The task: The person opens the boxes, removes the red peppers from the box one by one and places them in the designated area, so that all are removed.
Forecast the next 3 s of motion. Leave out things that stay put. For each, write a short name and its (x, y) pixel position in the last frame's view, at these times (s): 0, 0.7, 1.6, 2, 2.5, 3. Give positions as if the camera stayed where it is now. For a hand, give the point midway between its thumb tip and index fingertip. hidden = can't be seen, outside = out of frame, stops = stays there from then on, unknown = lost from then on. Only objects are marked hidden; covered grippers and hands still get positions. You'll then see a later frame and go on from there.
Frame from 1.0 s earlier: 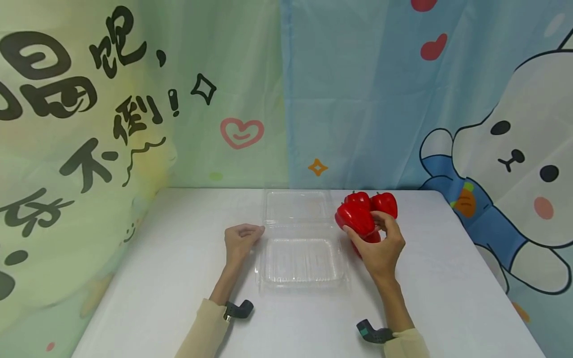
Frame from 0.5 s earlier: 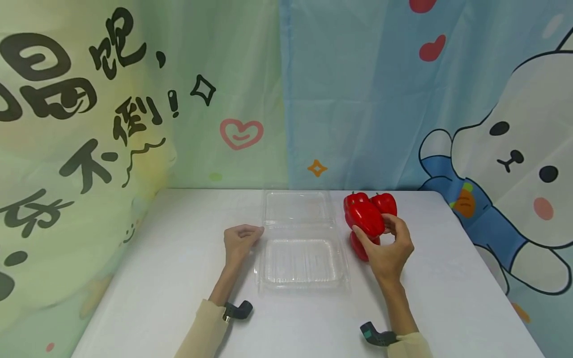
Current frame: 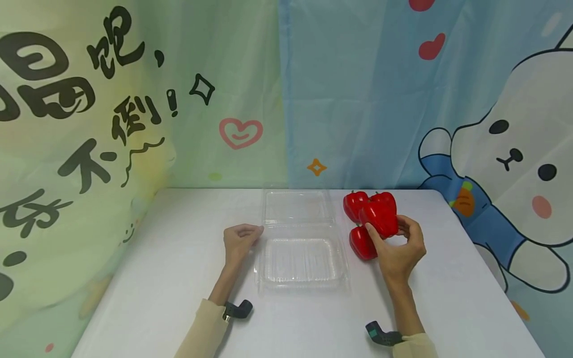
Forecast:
red bell pepper: (379, 218) (390, 222) (395, 228) (397, 232) (398, 236) hidden
right hand: (392, 217) (403, 220) (409, 227) (410, 230) (411, 234) unknown

